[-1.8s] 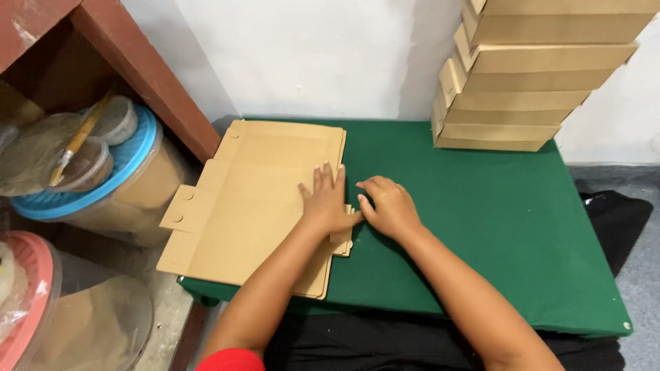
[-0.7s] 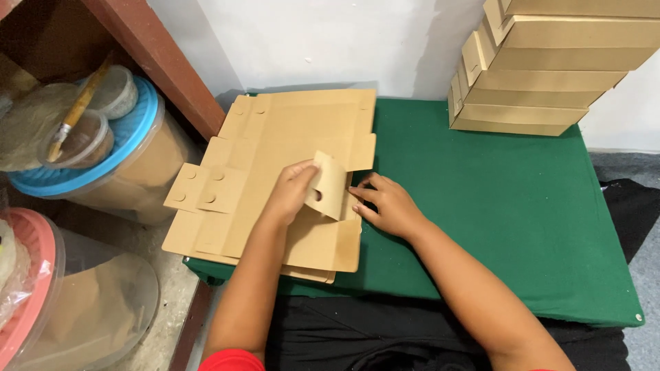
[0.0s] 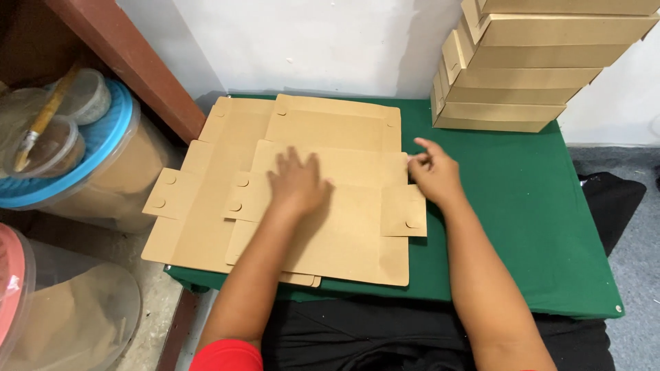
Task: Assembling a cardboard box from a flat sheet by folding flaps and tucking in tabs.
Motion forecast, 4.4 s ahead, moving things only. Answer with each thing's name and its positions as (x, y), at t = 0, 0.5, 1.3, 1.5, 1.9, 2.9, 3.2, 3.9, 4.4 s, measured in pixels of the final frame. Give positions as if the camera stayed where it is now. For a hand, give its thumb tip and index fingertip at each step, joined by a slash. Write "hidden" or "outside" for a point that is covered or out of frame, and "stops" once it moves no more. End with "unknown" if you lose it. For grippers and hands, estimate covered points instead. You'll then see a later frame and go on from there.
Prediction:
flat brown cardboard box sheet: (326, 188) (327, 188) (338, 168) (339, 171) (333, 168) (357, 140) (359, 136) (362, 157) (363, 159)
left hand: (328, 182)/(313, 158) (262, 160)/(259, 154) (279, 136)/(273, 132) (285, 134)/(279, 130) (267, 117)/(264, 105) (305, 116)/(282, 100) (341, 169)/(332, 151) (339, 177)/(335, 156) (347, 178)/(347, 157)
right hand: (412, 163)/(415, 142) (404, 173)/(399, 154) (377, 186)/(376, 172) (395, 182)/(400, 156) (403, 168)/(403, 145) (366, 230)/(360, 190) (365, 210)/(365, 194) (391, 176)/(402, 161) (362, 190)/(367, 163)

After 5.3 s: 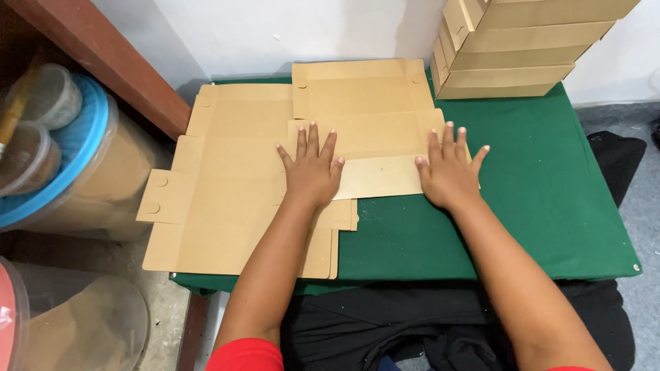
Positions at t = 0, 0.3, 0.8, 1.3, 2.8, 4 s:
left hand: (340, 157)/(333, 135) (341, 158)/(333, 135) (339, 157)/(334, 134) (339, 157)/(334, 135) (331, 166)/(323, 144) (348, 170)/(343, 146)
right hand: (419, 159)/(434, 134) (344, 167)/(354, 141) (421, 157)/(437, 132) (394, 161)/(404, 136) (421, 167)/(434, 142) (404, 170)/(415, 144)

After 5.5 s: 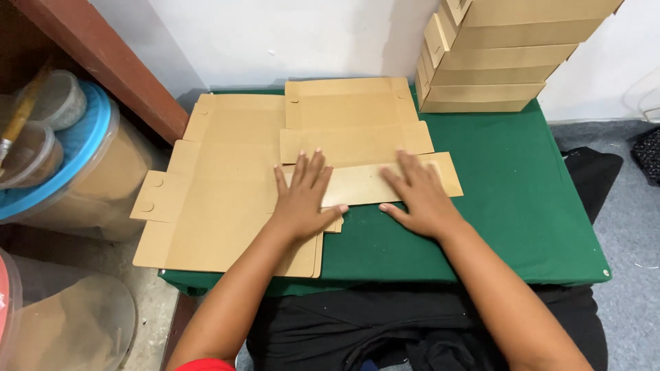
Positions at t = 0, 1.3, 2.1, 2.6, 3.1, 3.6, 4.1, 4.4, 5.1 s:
flat brown cardboard box sheet: (357, 146) (366, 168) (367, 170) (365, 168) (366, 168) stops
left hand: (348, 204)/(331, 168) (337, 169)/(330, 155) (323, 161)/(324, 144) (289, 159)/(287, 145) (331, 171)/(325, 147) (361, 175)/(352, 155) (360, 181)/(355, 160) (328, 183)/(320, 161) (364, 197)/(363, 173)
right hand: (379, 207)/(382, 170) (384, 168)/(400, 166) (412, 161)/(417, 160) (439, 162)/(439, 164) (405, 168)/(399, 152) (365, 183)/(375, 158) (365, 186)/(372, 160) (395, 177)/(411, 153) (365, 196)/(369, 168)

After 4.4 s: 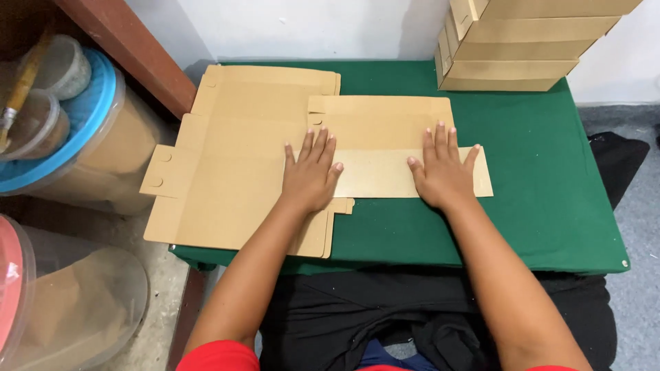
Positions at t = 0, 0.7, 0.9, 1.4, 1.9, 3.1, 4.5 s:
left hand: (340, 162)/(332, 139) (378, 178)/(377, 153) (349, 171)/(346, 148) (344, 169)/(327, 143) (343, 166)/(332, 140) (379, 176)/(373, 149) (313, 136)/(277, 114)
right hand: (410, 158)/(427, 134) (378, 177)/(383, 148) (414, 168)/(426, 141) (430, 167)/(444, 139) (439, 166)/(455, 140) (387, 179)/(393, 153) (449, 140)/(445, 135)

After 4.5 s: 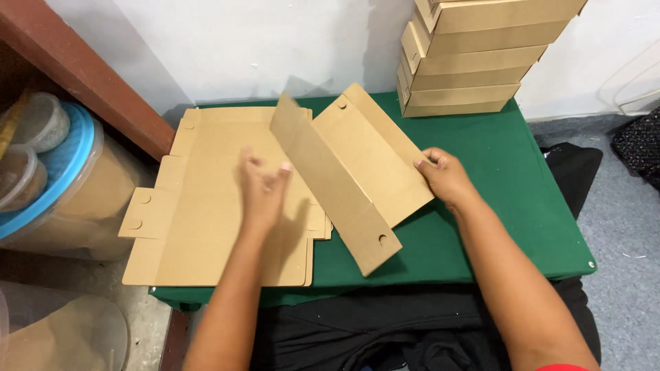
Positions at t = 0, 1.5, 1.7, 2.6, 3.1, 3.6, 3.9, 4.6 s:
flat brown cardboard box sheet: (353, 175) (317, 133) (311, 125) (292, 81) (312, 141) (329, 164) (326, 169) (326, 163)
left hand: (288, 170)/(252, 151) (244, 143)/(256, 115) (222, 130)/(242, 104) (171, 101)/(182, 59) (225, 127)/(241, 103) (315, 174)/(312, 161) (315, 156)/(308, 113) (323, 141)/(313, 124)
right hand: (417, 163)/(413, 158) (408, 168)/(393, 151) (399, 169)/(387, 151) (385, 139)/(376, 122) (349, 194)/(349, 196) (332, 223)/(335, 223) (315, 246)/(318, 238) (337, 233)/(329, 228)

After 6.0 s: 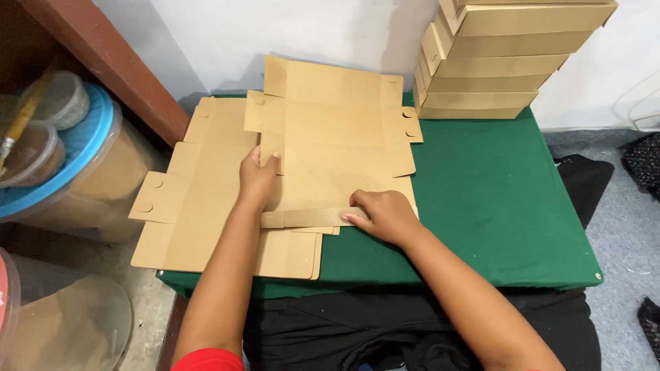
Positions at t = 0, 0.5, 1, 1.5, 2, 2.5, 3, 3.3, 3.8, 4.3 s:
flat brown cardboard box sheet: (336, 142) (338, 126) (335, 133) (336, 139) stops
left hand: (277, 153)/(268, 141) (271, 152)/(272, 133) (295, 164)/(292, 144) (331, 185)/(325, 165) (322, 180)/(318, 160) (322, 180)/(318, 161) (324, 179)/(320, 160) (309, 183)/(306, 161) (321, 189)/(315, 164) (310, 182)/(299, 159)
right hand: (348, 218)/(356, 206) (349, 215)/(354, 202) (339, 198)/(346, 185) (347, 183)/(351, 161) (394, 165)/(387, 142) (363, 168)/(352, 143) (332, 178)/(330, 149) (380, 173)/(373, 148) (365, 199)/(373, 171) (388, 182)/(401, 156)

